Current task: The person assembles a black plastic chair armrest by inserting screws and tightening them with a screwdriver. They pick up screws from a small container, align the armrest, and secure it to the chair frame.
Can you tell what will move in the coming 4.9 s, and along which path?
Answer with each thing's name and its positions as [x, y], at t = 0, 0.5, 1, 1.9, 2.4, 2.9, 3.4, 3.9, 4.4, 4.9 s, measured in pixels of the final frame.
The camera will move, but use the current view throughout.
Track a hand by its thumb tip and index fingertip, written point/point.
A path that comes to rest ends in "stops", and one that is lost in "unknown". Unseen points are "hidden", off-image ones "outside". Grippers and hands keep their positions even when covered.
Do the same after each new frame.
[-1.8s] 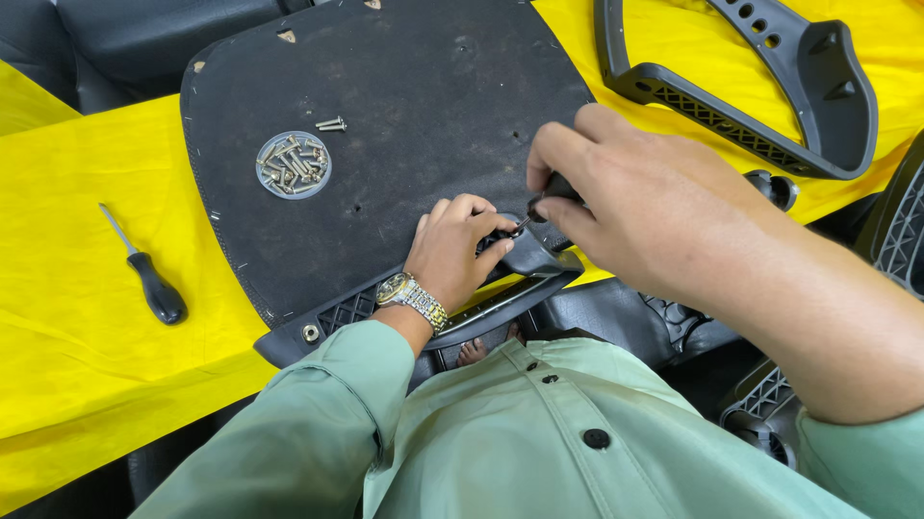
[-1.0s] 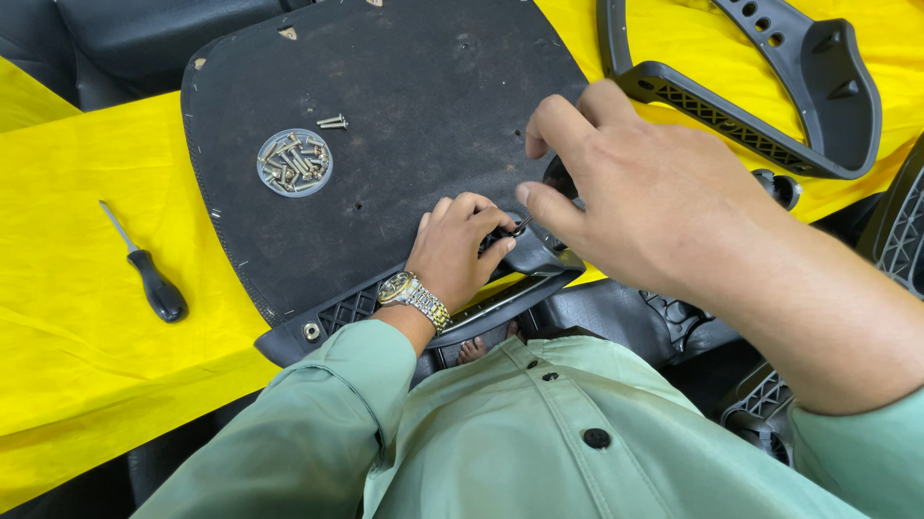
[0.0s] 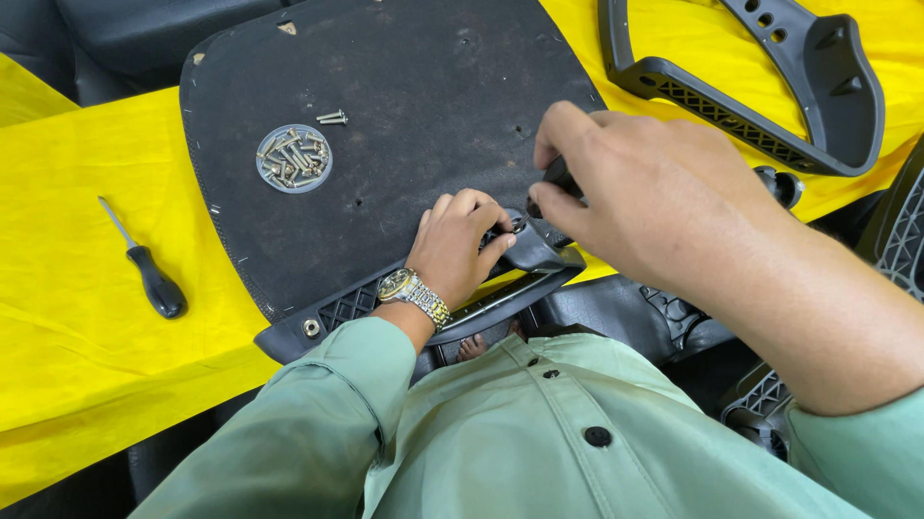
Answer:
large black-handled screwdriver: [552, 187] [549, 184] [547, 180] [564, 187] [570, 180] [559, 183] [556, 187] [556, 171] stops
left hand: [511, 244]/[506, 228] [511, 244]/[507, 232] [510, 246]/[508, 217] [504, 248]/[507, 215] [512, 269]/[491, 211] [505, 268]/[489, 214] [515, 273]/[507, 207] [524, 264]/[511, 205] [522, 264]/[518, 217] [516, 261]/[519, 218]
right hand: [552, 198]/[571, 159] [537, 187]/[557, 147] [529, 189]/[540, 147] [590, 202]/[551, 157] [577, 191]/[551, 129] [575, 201]/[549, 163] [574, 214]/[537, 164] [562, 182]/[578, 137] [555, 176]/[576, 148] [551, 173]/[575, 155]

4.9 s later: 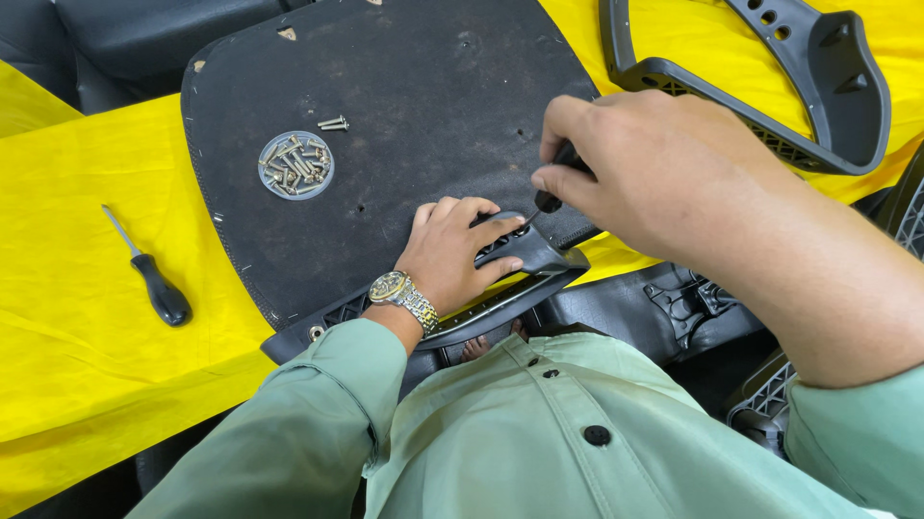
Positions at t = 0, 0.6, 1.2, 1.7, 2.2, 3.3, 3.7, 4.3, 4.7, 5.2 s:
right hand: [553, 182]/[577, 163] [551, 176]/[583, 154] [557, 161]/[586, 140] [543, 176]/[573, 161] [545, 184]/[562, 154] [550, 186]/[567, 150] [544, 201]/[536, 164] [546, 192]/[535, 157] [563, 210]/[520, 160] [561, 206]/[544, 141]

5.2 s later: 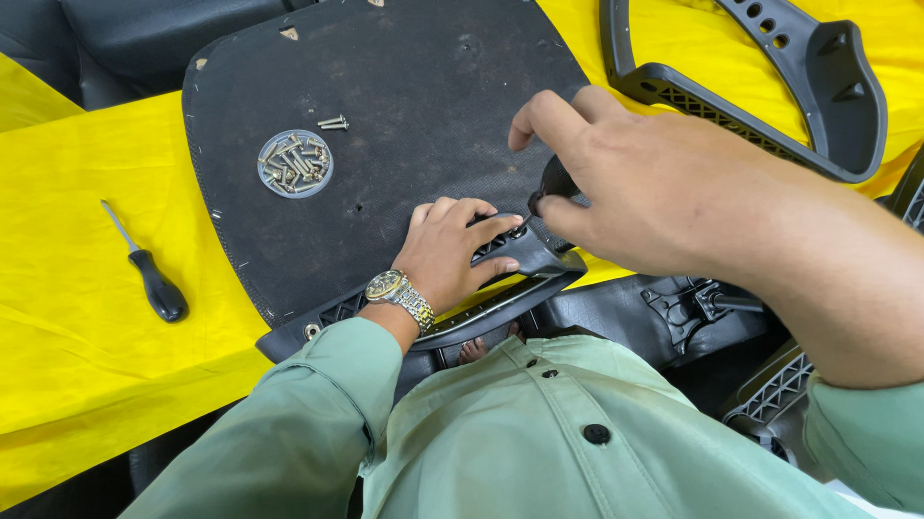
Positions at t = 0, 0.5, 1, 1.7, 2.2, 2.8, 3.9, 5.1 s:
large black-handled screwdriver: [552, 189] [554, 191] [550, 188] [548, 188] [548, 188] [546, 188] [536, 221] [540, 193]
silver screw: [518, 231] [517, 231] [517, 233] [516, 231] [515, 231] [518, 232] [495, 245] [501, 236]
right hand: [559, 206]/[543, 141] [555, 179]/[585, 162] [540, 171]/[571, 150] [559, 202]/[518, 146] [562, 207]/[549, 144] [553, 216]/[539, 166] [528, 221]/[550, 188] [528, 190]/[560, 171]

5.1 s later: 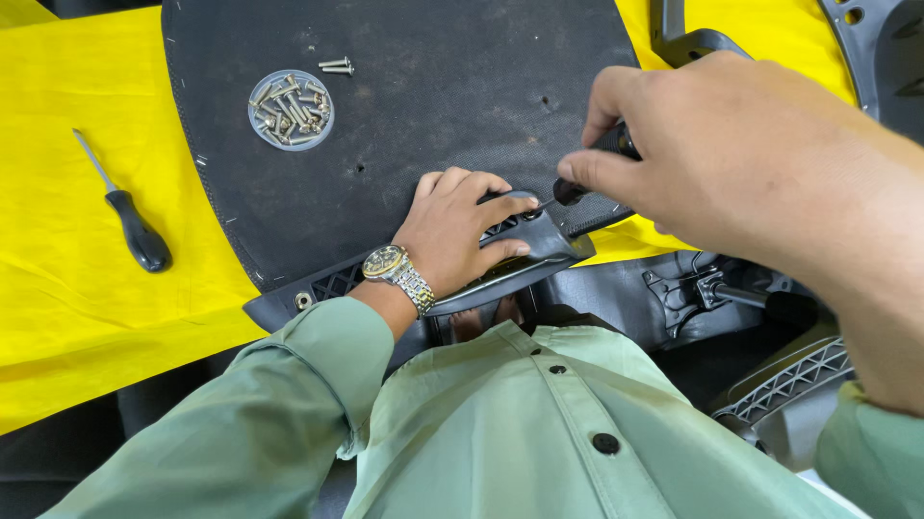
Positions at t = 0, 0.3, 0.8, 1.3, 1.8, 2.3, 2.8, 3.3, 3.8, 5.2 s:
large black-handled screwdriver: [592, 172] [592, 181] [596, 175] [610, 172] [561, 102] [540, 104] stops
silver screw: hidden hidden hidden hidden hidden hidden [306, 99] [415, 192] [430, 214] [456, 242]
left hand: [524, 254]/[531, 208] [524, 253]/[530, 205] [519, 258]/[532, 199] [522, 262]/[533, 202] [321, 129]/[312, 114] [321, 121]/[312, 110] [305, 96]/[296, 94] [405, 191]/[404, 190] [424, 202]/[431, 205] [434, 290]/[423, 232]
right hand: [574, 164]/[610, 143] [592, 173]/[631, 163] [592, 175]/[609, 149] [609, 138]/[646, 124] [585, 129]/[590, 95] [578, 163]/[576, 111] [572, 161]/[577, 109] [443, 199]/[435, 200] [430, 215]/[441, 227] [465, 249]/[467, 237]

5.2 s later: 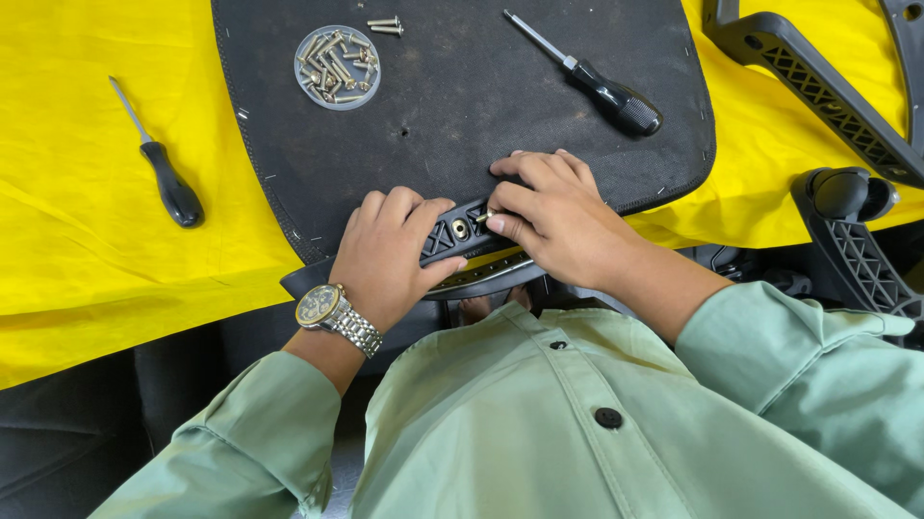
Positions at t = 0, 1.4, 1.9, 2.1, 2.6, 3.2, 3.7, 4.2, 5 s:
silver screw: [484, 218] [476, 222] [465, 230] [468, 223] [466, 231] [464, 236] [483, 210] [501, 185] [495, 199]
left hand: [457, 266]/[449, 205] [461, 266]/[449, 206] [465, 267]/[450, 207] [465, 268]/[449, 208] [464, 265]/[457, 226] [463, 265]/[456, 231] [528, 283]/[541, 267] [356, 296]/[340, 225] [349, 301]/[335, 245]
right hand: [493, 225]/[494, 212] [488, 232]/[471, 210] [481, 237]/[462, 215] [480, 232]/[460, 206] [482, 235]/[459, 211] [480, 232]/[479, 220] [504, 213]/[515, 202] [505, 198]/[519, 191] [503, 203]/[501, 195]

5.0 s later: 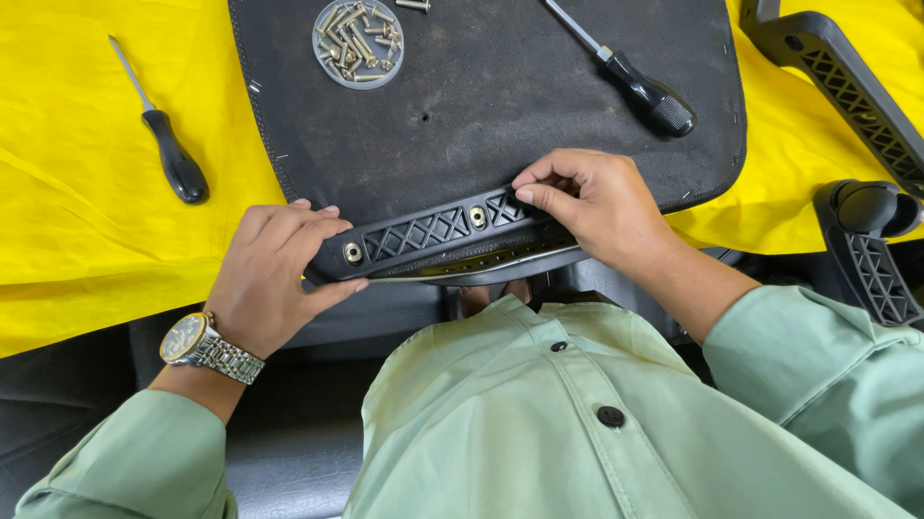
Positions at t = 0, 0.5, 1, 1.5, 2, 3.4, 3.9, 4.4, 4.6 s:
silver screw: [514, 189] [512, 187] [507, 206] [483, 213] [479, 218] [477, 220] [480, 224] [487, 187] [527, 165]
left hand: [355, 285]/[344, 226] [356, 286]/[341, 223] [450, 275]/[428, 199] [464, 255]/[447, 194] [465, 254]/[446, 196] [464, 258]/[445, 198] [467, 259]/[447, 201] [462, 262]/[440, 200] [460, 261]/[439, 200]
right hand: [523, 193]/[521, 185] [522, 194]/[521, 183] [519, 204]/[509, 200] [486, 204]/[486, 199] [476, 210]/[481, 206] [492, 227]/[488, 217] [487, 236]/[489, 223] [496, 190]/[498, 182] [531, 167]/[533, 158]

